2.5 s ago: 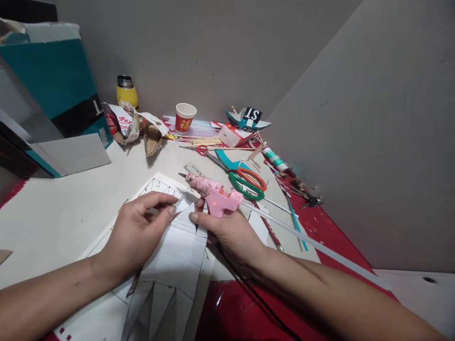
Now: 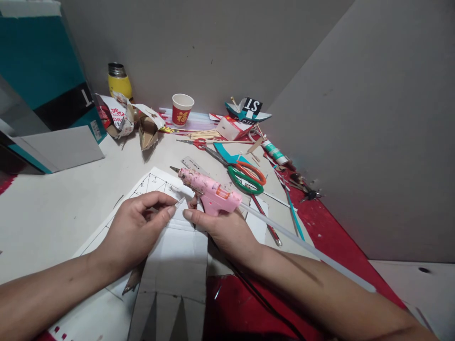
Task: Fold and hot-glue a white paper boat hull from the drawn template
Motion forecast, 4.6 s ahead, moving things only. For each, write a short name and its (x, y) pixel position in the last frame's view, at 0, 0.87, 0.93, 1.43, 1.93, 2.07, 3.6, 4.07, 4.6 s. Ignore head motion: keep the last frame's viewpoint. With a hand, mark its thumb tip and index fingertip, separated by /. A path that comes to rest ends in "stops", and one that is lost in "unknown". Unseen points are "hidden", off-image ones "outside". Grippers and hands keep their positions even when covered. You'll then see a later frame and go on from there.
pink hot glue gun: (212, 193) (208, 194) (208, 194) (219, 185) (216, 188) (216, 190) (202, 195) (227, 183) (270, 207)
white paper boat hull: (176, 270) (172, 271) (171, 272) (166, 265) (164, 267) (166, 268) (169, 269) (166, 265) (162, 267)
left hand: (178, 208)/(180, 209) (178, 208)/(179, 210) (179, 208)/(180, 210) (170, 203)/(174, 203) (170, 204)/(176, 203) (171, 205)/(178, 200) (180, 209)/(184, 211) (174, 200)/(175, 202) (175, 202)/(175, 206)
right hand: (187, 210)/(189, 208) (184, 210)/(186, 207) (183, 211)/(185, 207) (195, 190)/(190, 188) (188, 202)/(188, 195) (187, 203)/(187, 199) (182, 207)/(178, 203) (198, 195)/(198, 200) (239, 218)/(221, 217)

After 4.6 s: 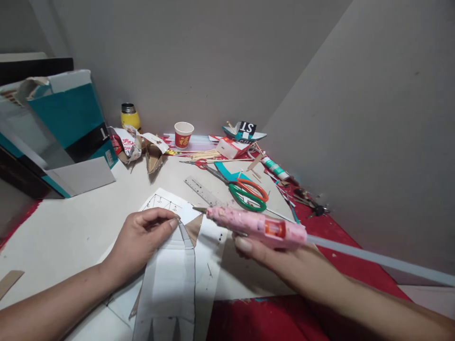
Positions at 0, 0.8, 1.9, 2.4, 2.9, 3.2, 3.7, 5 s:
pink hot glue gun: (259, 227) (248, 233) (233, 256) (234, 258) (239, 261) (243, 220) (226, 219) (226, 219)
white paper boat hull: (167, 287) (172, 297) (172, 300) (172, 300) (172, 301) (171, 298) (174, 290) (174, 293)
left hand: (178, 222)/(179, 225) (188, 241)/(185, 232) (185, 243)/(183, 237) (185, 244)/(184, 236) (185, 243)/(184, 235) (184, 241)/(180, 233) (185, 237)/(177, 234) (187, 237)/(179, 237)
right hand: (234, 238)/(220, 237) (227, 246)/(208, 227) (218, 264)/(233, 270) (219, 265)/(234, 273) (226, 261)/(242, 271) (241, 226)/(245, 227) (215, 237)/(213, 236) (193, 240)/(195, 254)

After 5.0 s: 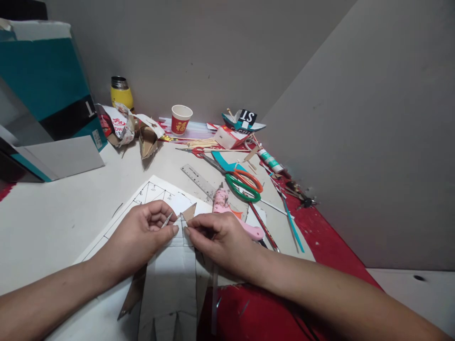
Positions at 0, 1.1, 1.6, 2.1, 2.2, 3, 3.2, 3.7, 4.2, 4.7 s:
left hand: (184, 227)/(175, 227) (184, 227)/(179, 224) (184, 229)/(178, 229) (184, 228)/(175, 223) (184, 227)/(174, 223) (174, 226)/(169, 231) (175, 228)/(174, 233) (177, 228)/(177, 233) (180, 227)/(183, 230) (181, 229)/(182, 234)
right hand: (190, 230)/(191, 243) (189, 233)/(191, 246) (189, 235)/(194, 249) (184, 235)/(186, 246) (184, 235)/(185, 245) (189, 236)/(193, 245) (189, 237)/(186, 245) (189, 237)/(189, 248) (189, 237)/(191, 248) (191, 236)/(199, 251)

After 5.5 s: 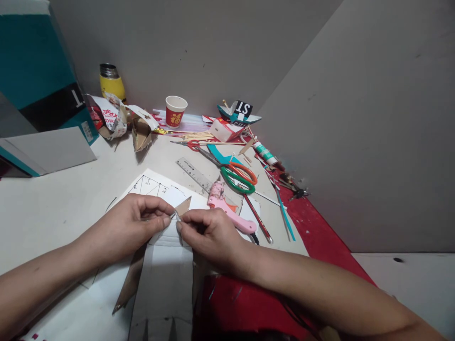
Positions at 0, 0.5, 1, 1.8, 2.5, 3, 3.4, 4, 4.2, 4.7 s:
pink hot glue gun: (220, 201) (220, 201) (220, 201) (220, 201) (218, 205) (295, 182) (235, 258) (216, 262) stops
right hand: (183, 228)/(195, 242) (181, 229)/(193, 239) (180, 229)/(192, 241) (181, 231)/(189, 239) (231, 220)/(223, 198) (292, 201)/(261, 198) (229, 268)/(216, 258) (222, 267)/(226, 269) (222, 268)/(223, 267) (223, 271)/(223, 268)

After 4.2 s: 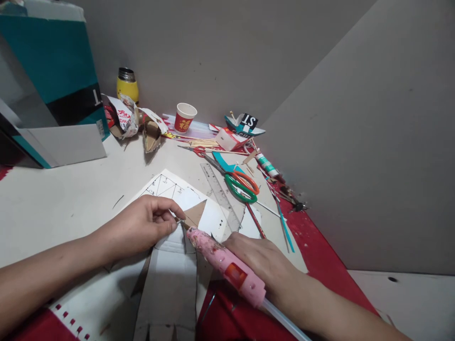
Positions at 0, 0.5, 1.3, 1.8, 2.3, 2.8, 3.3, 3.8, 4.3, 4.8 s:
pink hot glue gun: (226, 263) (226, 264) (250, 234) (232, 213) stops
left hand: (180, 225)/(186, 224) (180, 226)/(186, 224) (181, 226)/(187, 225) (183, 226)/(187, 225) (183, 226)/(188, 225) (181, 227)/(184, 224) (178, 226)/(186, 221) (177, 227)/(185, 220) (177, 226)/(187, 218) (177, 225)/(187, 214)
right hand: (228, 272)/(229, 271) (230, 275)/(229, 272) (245, 241)/(242, 240) (238, 227)/(230, 220) (187, 237)/(207, 250) (188, 236)/(206, 249) (187, 234)/(204, 250) (186, 235)/(204, 248) stops

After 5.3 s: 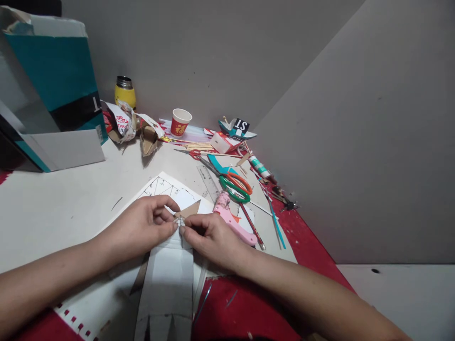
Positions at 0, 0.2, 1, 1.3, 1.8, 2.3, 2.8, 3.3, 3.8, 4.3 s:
left hand: (179, 227)/(182, 219) (178, 226)/(177, 225) (173, 225)/(172, 230) (174, 225)/(172, 230) (180, 229)/(173, 235) (180, 229)/(175, 236) (181, 228)/(177, 233) stops
right hand: (183, 231)/(195, 243) (183, 231)/(195, 242) (181, 229)/(194, 243) (181, 230)/(195, 243) (182, 231)/(194, 244) (181, 233)/(192, 246) (182, 233)/(189, 247) (191, 221)/(180, 223) (180, 223)/(178, 227) (179, 224)/(179, 223)

